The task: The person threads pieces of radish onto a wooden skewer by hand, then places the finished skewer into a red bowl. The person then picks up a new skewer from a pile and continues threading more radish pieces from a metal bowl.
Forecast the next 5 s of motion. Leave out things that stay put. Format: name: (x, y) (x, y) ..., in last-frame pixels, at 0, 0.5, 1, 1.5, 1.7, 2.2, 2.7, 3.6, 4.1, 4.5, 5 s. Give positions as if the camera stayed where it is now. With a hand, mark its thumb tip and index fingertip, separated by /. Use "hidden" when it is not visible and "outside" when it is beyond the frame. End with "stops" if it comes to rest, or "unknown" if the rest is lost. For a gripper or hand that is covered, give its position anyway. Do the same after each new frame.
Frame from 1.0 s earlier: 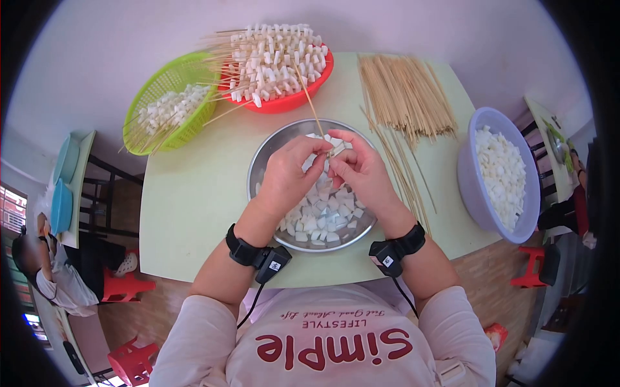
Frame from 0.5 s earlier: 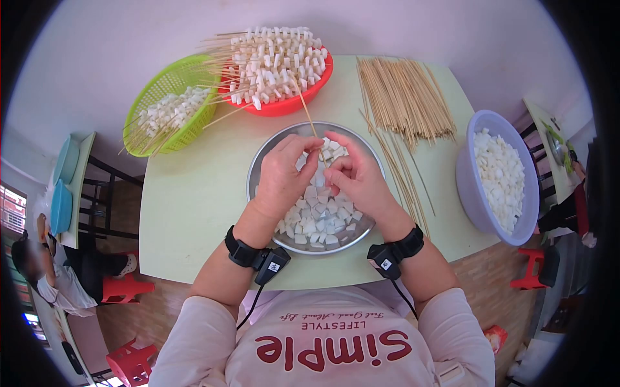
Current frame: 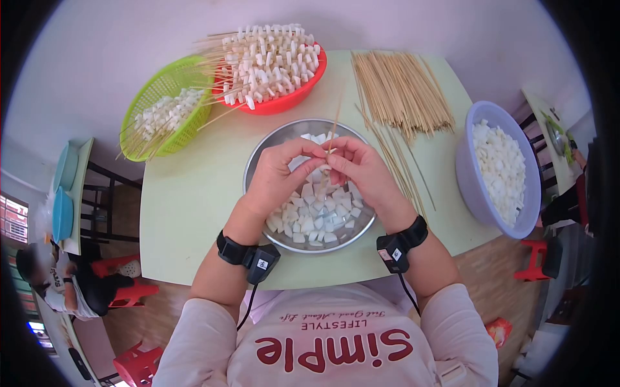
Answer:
wooden skewer: (331, 141) (340, 142) (316, 159) (313, 162) (313, 162) (314, 162) (314, 160) (315, 162) (310, 151) (301, 139) (304, 136)
white radish piece: (330, 152) (339, 164) (323, 165) (324, 166) (323, 166) (325, 167) (324, 164) (325, 165) (321, 155) stops
white radish piece: hidden hidden (276, 128) (272, 122) (272, 122) (276, 123) (278, 121) (292, 130) (309, 149) (310, 147) (316, 142)
white radish piece: hidden hidden hidden hidden hidden hidden hidden hidden (268, 121) (297, 129) (310, 140)
left hand: (318, 163)/(319, 157) (304, 193)/(305, 180) (277, 130)/(278, 121) (269, 128)/(266, 118) (269, 126)/(267, 119) (272, 128)/(270, 122) (276, 129)/(272, 122) (284, 136)/(284, 121) (267, 128)/(265, 115) (284, 135)/(284, 124) (307, 150)/(306, 137)
right hand: (331, 156)/(323, 153) (340, 144)/(336, 151) (325, 174)/(313, 151) (325, 176)/(312, 156) (324, 176)/(311, 156) (325, 176)/(311, 157) (326, 172)/(312, 154) (327, 173)/(314, 156) (323, 169)/(325, 168) (328, 165)/(331, 176) (328, 160)/(332, 174)

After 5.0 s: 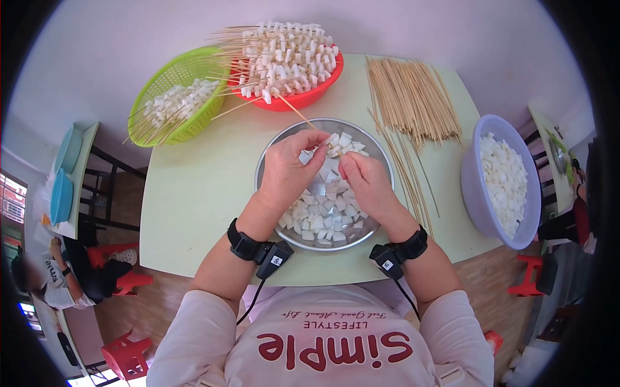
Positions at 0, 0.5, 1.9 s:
wooden skewer: (321, 134) (321, 131) (299, 189)
white radish piece: (337, 150) (336, 151) (326, 194)
white radish piece: (332, 141) (332, 142) (316, 192)
left hand: (324, 148)/(323, 135) (324, 148)/(324, 131) (312, 228)/(315, 232)
right hand: (343, 159)/(345, 173) (344, 157)/(343, 163) (330, 196)/(330, 211)

